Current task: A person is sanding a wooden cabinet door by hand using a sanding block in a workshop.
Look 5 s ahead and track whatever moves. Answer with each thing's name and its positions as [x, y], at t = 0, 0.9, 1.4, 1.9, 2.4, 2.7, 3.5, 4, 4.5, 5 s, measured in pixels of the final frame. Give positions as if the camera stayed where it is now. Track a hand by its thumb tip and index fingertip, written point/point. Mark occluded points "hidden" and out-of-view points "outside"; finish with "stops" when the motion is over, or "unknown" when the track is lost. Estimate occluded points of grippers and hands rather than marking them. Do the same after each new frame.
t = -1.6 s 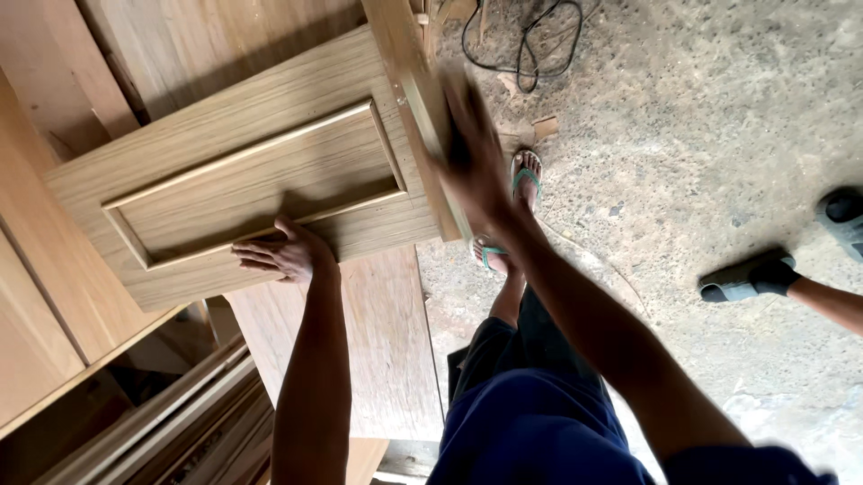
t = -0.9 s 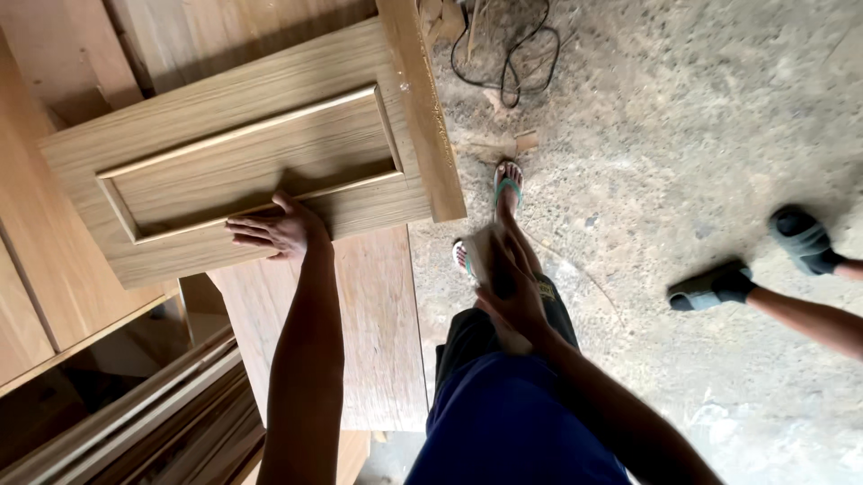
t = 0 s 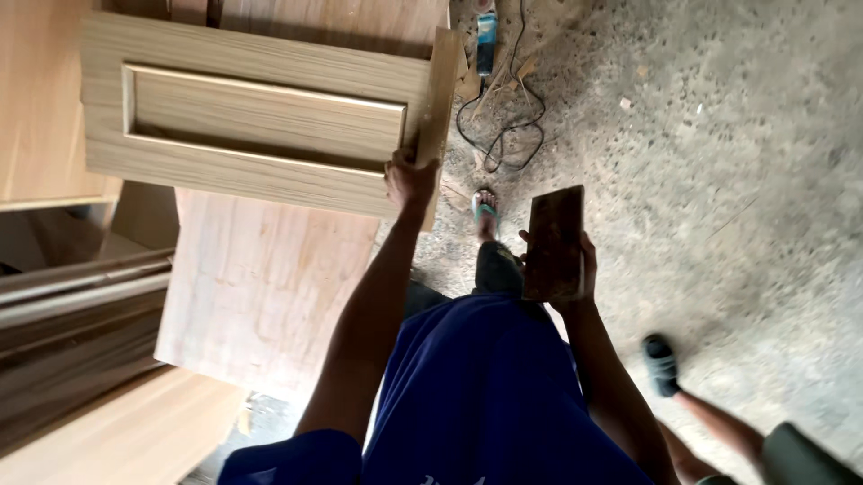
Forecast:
wooden cabinet door with molding: [263, 119] [306, 129] [313, 133] [322, 137] [344, 145] [353, 148] [291, 137] [261, 129] [260, 117] [260, 117]
rectangular sanding block: [554, 244] [460, 118] [452, 178] [443, 155] [447, 163] [440, 178] [442, 190] [468, 79] [453, 88] [586, 33]
brown veneer edging strip: [437, 121] [461, 144] [458, 128] [455, 125] [458, 123] [452, 129] [461, 123] [459, 145] [484, 176] [493, 167]
left hand: [436, 165]/[413, 154] [455, 226]/[446, 237] [446, 221]/[436, 229] [446, 223]/[440, 231] [449, 227]/[443, 233] [444, 224]/[441, 228] [453, 221]/[435, 219] [461, 224]/[457, 232] [484, 236]/[478, 245] [444, 234]/[437, 235]
right hand: [582, 235]/[542, 222] [483, 165]/[460, 124] [482, 165]/[452, 146] [478, 167]/[447, 145] [477, 194]/[450, 164] [473, 205]/[444, 178] [472, 177]/[444, 161] [491, 132]/[459, 95] [489, 127]/[458, 85] [557, 47]/[594, 17]

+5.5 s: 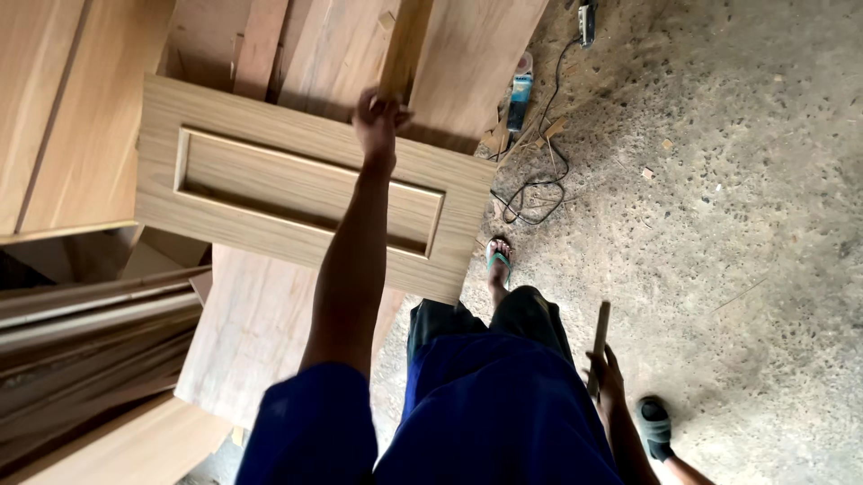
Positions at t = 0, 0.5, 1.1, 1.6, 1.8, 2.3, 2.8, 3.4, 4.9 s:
wooden cabinet door with molding: [307, 193] [307, 193] [296, 190] [342, 201] [365, 206] [383, 217] [382, 210] [313, 197] [317, 221]
rectangular sanding block: [599, 348] [574, 374] [514, 218] [507, 189] [489, 201] [476, 205] [481, 239] [580, 200] [561, 241]
left hand: [397, 98]/[388, 94] [388, 13]/[380, 10] [377, 242]/[307, 254] [378, 237]/[303, 255] [377, 236]/[302, 256] [378, 233]/[309, 253] [380, 234]/[304, 255] [475, 254]/[416, 219] [400, 234]/[340, 217]
right hand: [587, 350]/[598, 338] [557, 384]/[584, 373] [511, 263]/[521, 218] [514, 231]/[511, 194] [509, 234]/[498, 200] [497, 250]/[486, 217] [499, 276]/[483, 247] [561, 208]/[589, 180] [554, 253]/[555, 222]

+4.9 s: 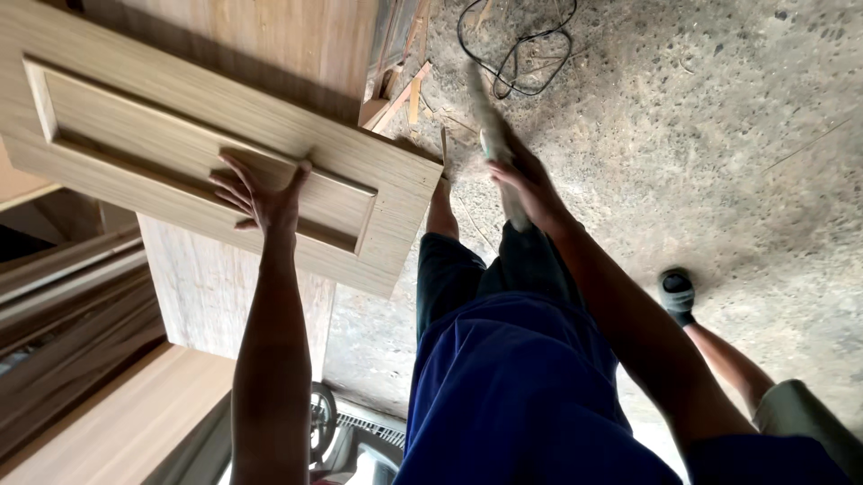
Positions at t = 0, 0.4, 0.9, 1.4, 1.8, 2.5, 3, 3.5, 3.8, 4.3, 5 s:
rectangular sanding block: [496, 145] [438, 136] [428, 136] [423, 132] [440, 159] [455, 128] [477, 142] [476, 168] [443, 144] [464, 145] [429, 152]
right hand: [485, 168]/[491, 116] [431, 158]/[440, 113] [429, 145]/[432, 107] [419, 143]/[426, 105] [434, 168]/[440, 126] [449, 142]/[445, 111] [458, 154]/[455, 114] [448, 177]/[447, 139] [435, 156]/[438, 123] [450, 161]/[451, 122] [421, 160]/[425, 125]

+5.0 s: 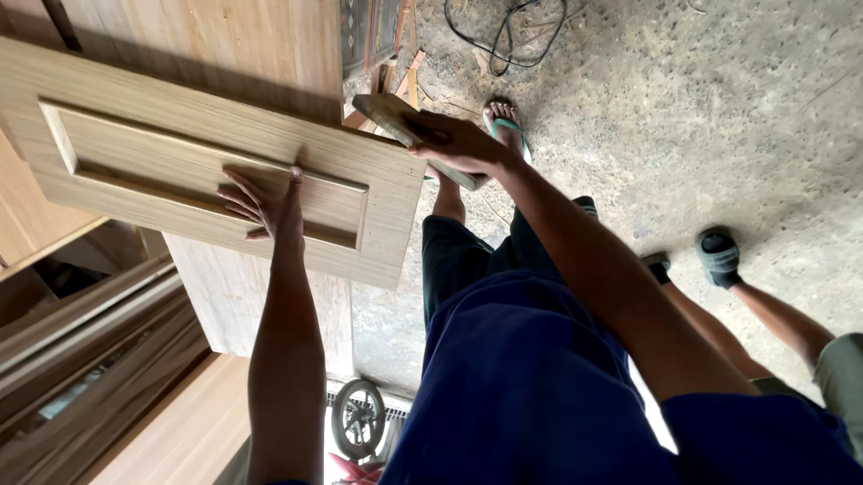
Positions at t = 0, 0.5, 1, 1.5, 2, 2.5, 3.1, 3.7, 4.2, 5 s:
wooden cabinet door with molding: [208, 175] [211, 179] [218, 176] [226, 177] [218, 178] [215, 182] [207, 181] [219, 193] [221, 205] [306, 176]
rectangular sanding block: [418, 140] [435, 128] [582, 156] [492, 170] [458, 142] [467, 162] [423, 156] [421, 149] [578, 282] [524, 247]
left hand: [300, 165]/[224, 170] [314, 160]/[239, 167] [423, 120]/[421, 125] [361, 134]/[321, 100] [364, 195]/[285, 171] [364, 191]/[283, 170] [362, 195]/[282, 176] [366, 197]/[286, 177] [339, 292]/[330, 238] [381, 234]/[351, 176]
right hand: [410, 149]/[412, 114] [429, 136]/[427, 102] [579, 163]/[581, 130] [497, 179]/[487, 138] [450, 159]/[441, 125] [452, 168]/[439, 133] [421, 171]/[409, 137] [418, 163]/[415, 125] [575, 295]/[560, 269] [513, 265]/[543, 233]

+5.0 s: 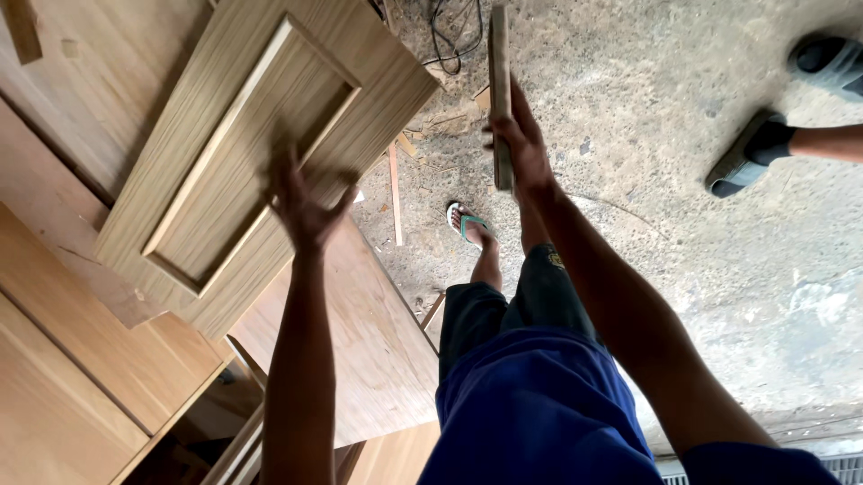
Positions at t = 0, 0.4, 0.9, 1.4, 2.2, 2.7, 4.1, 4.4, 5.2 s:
wooden cabinet door with molding: [254, 155] [260, 149] [268, 141] [269, 138] [270, 139] [270, 141] [268, 142] [268, 141] [248, 171]
rectangular sanding block: [500, 97] [426, 188] [428, 148] [422, 149] [447, 107] [459, 74] [410, 148] [420, 107] [578, 178]
left hand: [363, 186]/[298, 140] [349, 202]/[283, 169] [352, 202]/[284, 170] [355, 198]/[281, 167] [354, 199]/[280, 169] [354, 197]/[282, 169] [355, 197]/[288, 167] [355, 196]/[289, 166] [355, 207]/[292, 173]
right hand: [498, 118]/[513, 73] [427, 192]/[452, 150] [417, 161]/[451, 122] [413, 160]/[450, 118] [417, 135]/[462, 100] [445, 77]/[450, 25] [389, 147]/[442, 117] [396, 118]/[450, 93] [550, 190]/[558, 151]

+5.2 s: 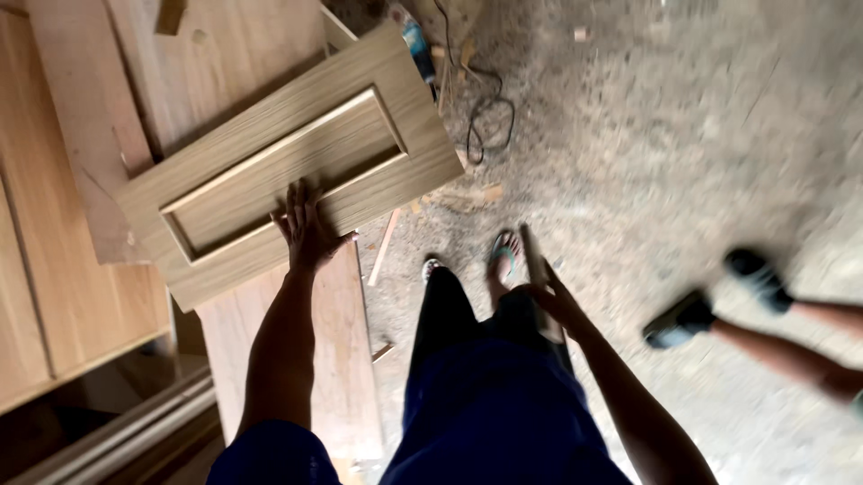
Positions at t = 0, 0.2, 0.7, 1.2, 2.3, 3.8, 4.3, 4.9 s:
wooden cabinet door with molding: [286, 175] [276, 179] [286, 187] [292, 187] [262, 203] [215, 196] [229, 182] [219, 178]
rectangular sanding block: [539, 283] [611, 292] [404, 113] [260, 20] [253, 12] stops
brown veneer edging strip: [171, 13] [171, 13] [171, 13] [171, 13] [171, 13] [171, 13] [171, 13] outside
left hand: [357, 236]/[319, 190] [365, 233]/[317, 199] [357, 209]/[377, 216] [336, 226]/[365, 217] [308, 238]/[352, 221] [133, 127]/[137, 145] [183, 129]/[175, 128] [146, 25]/outside
right hand: [515, 284]/[532, 257] [582, 289]/[608, 263] [395, 144]/[408, 76] [279, 55]/[232, 1] [165, 150]/[184, 122] [276, 230]/[286, 242] [383, 164]/[379, 161] [559, 227]/[564, 204]

